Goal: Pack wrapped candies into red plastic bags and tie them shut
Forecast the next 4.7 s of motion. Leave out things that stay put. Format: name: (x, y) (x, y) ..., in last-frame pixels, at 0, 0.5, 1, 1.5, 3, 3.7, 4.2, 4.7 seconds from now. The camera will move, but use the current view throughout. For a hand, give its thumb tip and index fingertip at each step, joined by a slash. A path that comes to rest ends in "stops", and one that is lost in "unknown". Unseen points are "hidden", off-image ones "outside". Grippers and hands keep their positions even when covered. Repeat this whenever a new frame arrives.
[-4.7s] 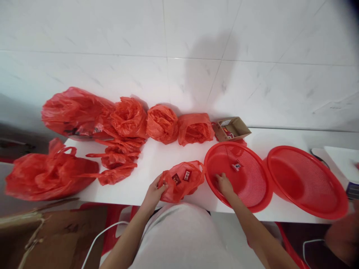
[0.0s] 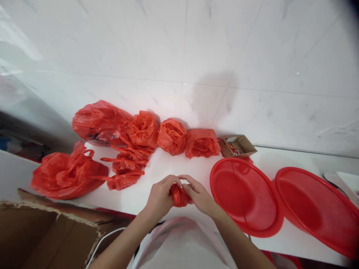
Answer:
small red plastic bag of candies: (179, 196) (173, 193) (175, 194) (178, 202) (175, 214) (171, 204) (157, 205) (109, 190)
left hand: (173, 191)/(181, 188) (167, 186)/(173, 182) (164, 182)/(172, 179) (171, 185)/(173, 189) (168, 194)/(168, 206) (146, 197)/(149, 203) (143, 204)/(151, 199) (125, 195)/(131, 189)
right hand: (182, 183)/(176, 180) (197, 179)/(192, 182) (204, 181)/(198, 175) (182, 199)/(186, 202) (189, 212)/(195, 210) (189, 203)/(187, 206) (170, 199)/(165, 198) (187, 197)/(186, 197)

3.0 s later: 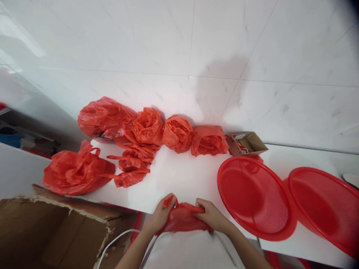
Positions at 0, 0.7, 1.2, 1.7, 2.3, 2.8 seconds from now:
small red plastic bag of candies: (183, 217) (178, 206) (164, 206) (116, 189) (122, 185) (122, 185)
left hand: (175, 196)/(175, 208) (153, 198)/(156, 203) (150, 205)/(158, 199) (132, 193)/(137, 187) (189, 203)/(191, 197) (199, 206)/(199, 200)
right hand: (197, 215)/(203, 212) (197, 205)/(195, 209) (177, 201)/(172, 199) (195, 199)/(193, 198) (271, 202)/(269, 200) (286, 209)/(294, 206)

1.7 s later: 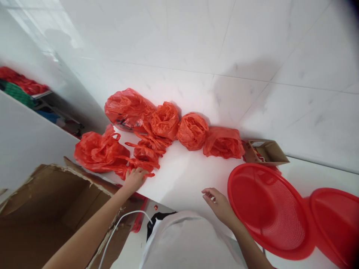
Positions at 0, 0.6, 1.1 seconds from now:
left hand: (145, 179)/(149, 174) (197, 198)/(200, 194) (208, 203)/(208, 198)
right hand: (205, 195)/(202, 194) (289, 216)/(286, 213) (304, 228)/(313, 227)

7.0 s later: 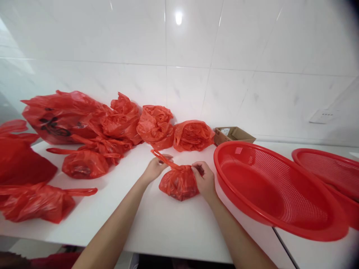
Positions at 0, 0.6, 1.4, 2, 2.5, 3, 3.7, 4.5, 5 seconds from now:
small red plastic bag of candies: (180, 182) (174, 169) (168, 170) (165, 176) (170, 196) (164, 188) (174, 180) (176, 181) (176, 183)
white and orange candy packet: hidden hidden hidden hidden hidden hidden (177, 180) (187, 165) (187, 170)
left hand: (171, 161)/(172, 159) (162, 159)/(162, 156) (156, 156)/(153, 158) (139, 164)/(136, 160) (159, 197)/(154, 207) (149, 198)/(158, 178) (164, 176)/(165, 170) (163, 174)/(171, 175) (167, 178)/(171, 178)
right hand: (194, 167)/(193, 167) (200, 164)/(199, 161) (184, 169)/(181, 164) (184, 195)/(184, 198) (185, 193)/(182, 196) (177, 182)/(176, 180) (180, 183)/(176, 168) (193, 162)/(192, 160) (193, 167)/(192, 164)

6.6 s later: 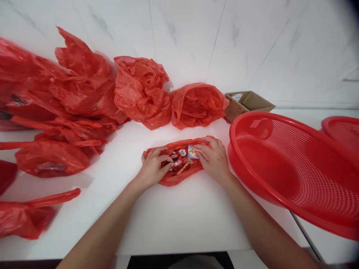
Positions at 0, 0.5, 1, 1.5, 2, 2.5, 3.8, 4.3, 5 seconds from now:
long red and gold candy bar: (184, 167) (191, 155) (195, 152) hidden hidden hidden hidden hidden hidden
left hand: (172, 162)/(173, 164) (167, 156)/(169, 158) (169, 156)/(170, 158) (175, 160)/(177, 163) (177, 165)/(178, 168) (169, 160)/(168, 152) (163, 151)/(163, 156) (164, 155)/(165, 156) (165, 167)/(162, 161)
right hand: (198, 153)/(192, 148) (194, 158)/(194, 152) (202, 151)/(200, 144) (188, 162)/(182, 154) (193, 158)/(187, 151) (185, 154)/(178, 149) (187, 144)/(184, 146) (187, 147)/(181, 146) (171, 167)/(171, 155)

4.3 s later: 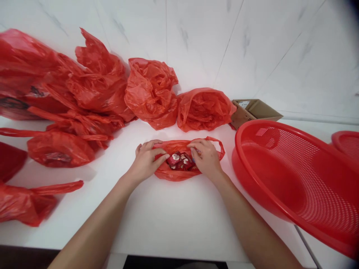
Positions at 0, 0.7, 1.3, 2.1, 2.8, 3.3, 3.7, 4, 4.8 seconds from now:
small red plastic bag of candies: (179, 159) (179, 160) (179, 159) (181, 158) (190, 158) (201, 171) (241, 218) hidden (203, 247)
left hand: (168, 155)/(168, 157) (167, 168)/(164, 161) (161, 163)/(161, 158) (158, 154)/(152, 147) (156, 158)/(153, 148) (113, 84)/(117, 103) unknown
right hand: (191, 149)/(185, 148) (173, 168)/(174, 157) (180, 161)/(181, 154) (204, 145)/(206, 132) (254, 134)/(247, 114) (304, 83)/(311, 59) unknown

